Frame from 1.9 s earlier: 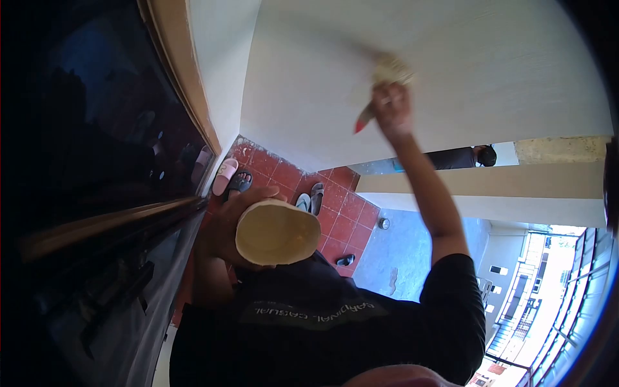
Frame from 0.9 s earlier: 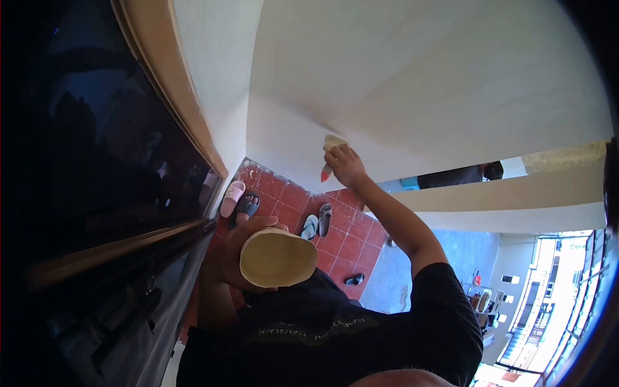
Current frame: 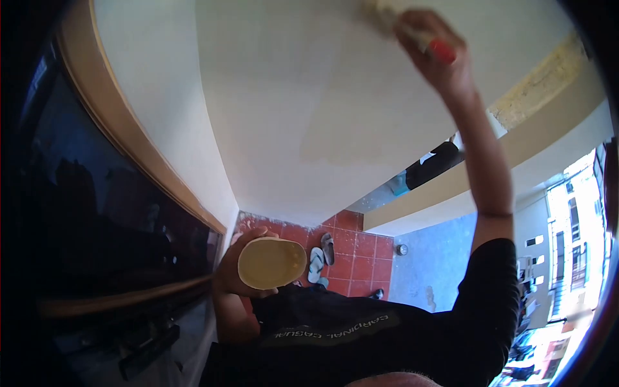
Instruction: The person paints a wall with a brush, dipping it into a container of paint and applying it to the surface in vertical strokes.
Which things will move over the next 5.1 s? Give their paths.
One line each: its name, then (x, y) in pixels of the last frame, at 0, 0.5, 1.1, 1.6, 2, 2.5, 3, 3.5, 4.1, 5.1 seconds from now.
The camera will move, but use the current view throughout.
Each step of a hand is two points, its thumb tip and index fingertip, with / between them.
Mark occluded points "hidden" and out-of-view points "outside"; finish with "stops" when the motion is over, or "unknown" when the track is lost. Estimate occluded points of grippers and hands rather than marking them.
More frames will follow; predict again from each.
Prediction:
paintbrush with red-tipped handle: (410, 31) (336, 143) outside hidden (384, 112) (498, 52) (324, 183) (465, 88) (385, 121) outside
cream plastic paint container: (272, 263) (268, 288) (259, 283) (261, 275) (261, 281) (251, 283) (240, 282) (244, 285) (234, 283) (243, 278)
left hand: (275, 301)/(263, 232) (271, 326)/(260, 251) (266, 317)/(248, 246) (256, 314)/(253, 238) (259, 319)/(260, 243) (252, 324)/(250, 239) (242, 326)/(232, 237) (248, 325)/(237, 239) (241, 327)/(224, 234) (251, 314)/(234, 240)
right hand: (399, 31)/(404, 20) (339, 153)/(334, 147) outside unknown

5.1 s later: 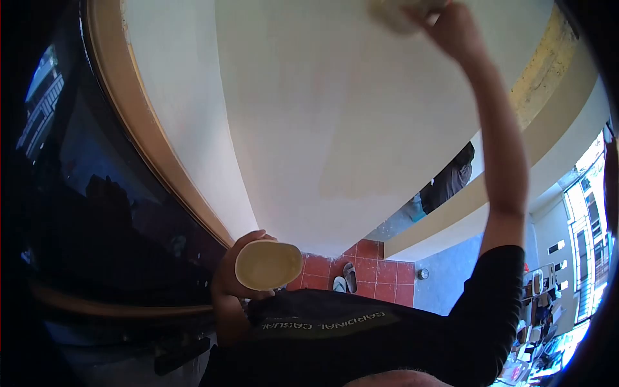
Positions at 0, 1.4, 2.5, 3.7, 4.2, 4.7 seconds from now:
paintbrush with red-tipped handle: (411, 12) (347, 166) outside (354, 95) outside (357, 83)
cream plastic paint container: (268, 265) (270, 263) (276, 261) (277, 256) (279, 259) (275, 273)
right hand: (406, 11)/(409, 1) (349, 174)/(343, 165) outside (363, 103)/(349, 94) outside (358, 96)/(355, 82)

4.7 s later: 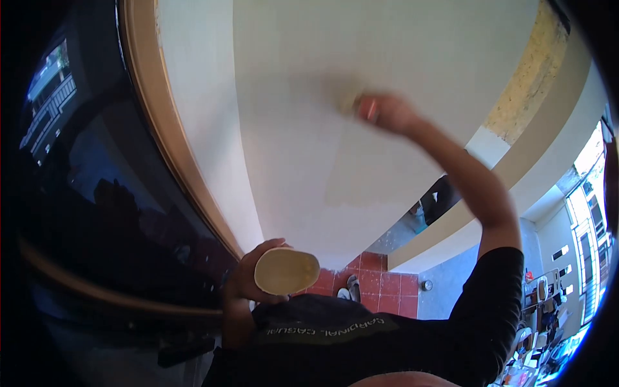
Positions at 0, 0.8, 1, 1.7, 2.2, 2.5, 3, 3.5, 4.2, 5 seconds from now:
paintbrush with red-tipped handle: (358, 104) (361, 116) (369, 109) (381, 106) (340, 175) (360, 120) (328, 194) (344, 162) (439, 5) (419, 12)
cream plastic paint container: (286, 271) (288, 276) (292, 274) (283, 264) (279, 263) (282, 263) (273, 265) (280, 261) (288, 256) (305, 278)
left hand: (285, 303)/(281, 243) (286, 305)/(281, 246) (288, 302)/(287, 245) (281, 293)/(277, 237) (277, 292)/(272, 238) (279, 291)/(277, 237) (271, 294)/(267, 240) (276, 291)/(275, 236) (286, 287)/(284, 232) (304, 307)/(297, 253)
right hand: (359, 117)/(356, 104) (362, 123)/(359, 112) (372, 118)/(365, 108) (369, 88)/(371, 85) (343, 177)/(337, 170) (359, 117)/(354, 111) (334, 201)/(326, 192) (345, 163)/(339, 157) outside (413, 16)/(423, 9)

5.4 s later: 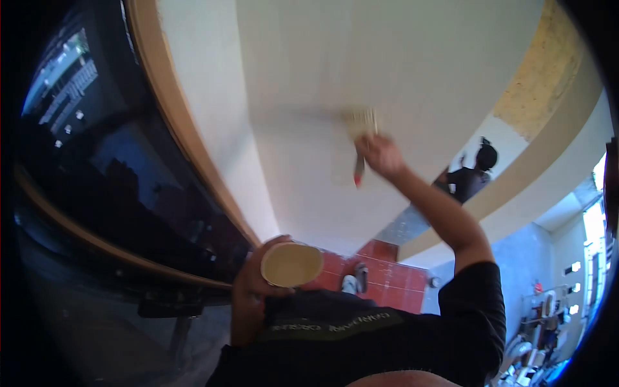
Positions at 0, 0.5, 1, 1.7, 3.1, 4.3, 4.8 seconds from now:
paintbrush with red-tipped handle: (361, 143) (375, 282) (386, 291) (393, 236) hidden (386, 112) (383, 137)
cream plastic paint container: (291, 265) (333, 264) (399, 271) (324, 207) (294, 166) (287, 157) (291, 161)
left hand: (291, 297)/(289, 241) (324, 293)/(339, 237) (388, 301)/(411, 242) (315, 239)/(331, 181) (281, 192)/(308, 143) (265, 185)/(307, 137) (272, 187)/(313, 140)
right hand: (366, 150)/(360, 144) (369, 280)/(373, 285) (387, 290)/(390, 289) (396, 231)/(393, 237) outside (378, 97)/(386, 107) (384, 126)/(384, 138)

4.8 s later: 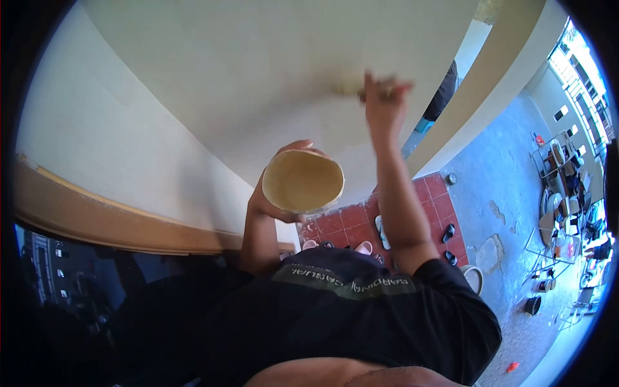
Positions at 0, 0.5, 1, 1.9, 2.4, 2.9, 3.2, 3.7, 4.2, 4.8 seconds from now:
paintbrush with red-tipped handle: (372, 88) (391, 51) (389, 204) (440, 211) (457, 220) (458, 219) (443, 229) (451, 224) (401, 244) (362, 260)
cream plastic paint container: (303, 182) (299, 183) (371, 205) (491, 247) (504, 239) (500, 245) (489, 251) (469, 247) (389, 288) (326, 291)
left hand: (303, 225)/(308, 140) (298, 230)/(303, 144) (373, 243)/(368, 167) (493, 274)/(487, 220) (502, 265)/(504, 214) (499, 272)/(498, 221) (489, 278)/(488, 229) (474, 273)/(458, 225) (406, 315)/(365, 262) (349, 314)/(302, 269)
right hand: (369, 76)/(372, 88) (376, 44)/(388, 52) (384, 203)/(390, 205) (438, 209)/(438, 209) (447, 223)/(447, 224) (456, 215)/(455, 218) (439, 227)/(440, 228) (444, 221)/(444, 218) (392, 243)/(397, 238) (358, 259)/(360, 254)

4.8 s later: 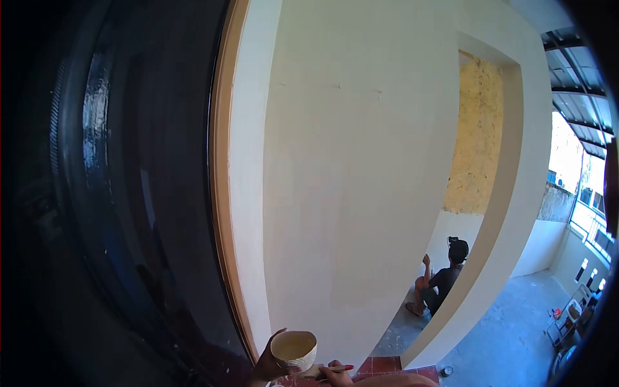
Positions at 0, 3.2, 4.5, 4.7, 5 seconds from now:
paintbrush with red-tipped handle: (326, 370) (398, 380) (361, 350) (347, 363) (338, 373)
cream plastic paint container: (293, 350) (404, 376) (312, 380) (309, 379) (316, 378)
left hand: (300, 372)/(285, 331) outside/(385, 363) outside/(295, 366) outside/(295, 362) outside/(305, 363)
right hand: (323, 365)/(326, 366) (393, 379)/(396, 379) (370, 355)/(379, 345) (359, 369)/(367, 356) (344, 380)/(341, 369)

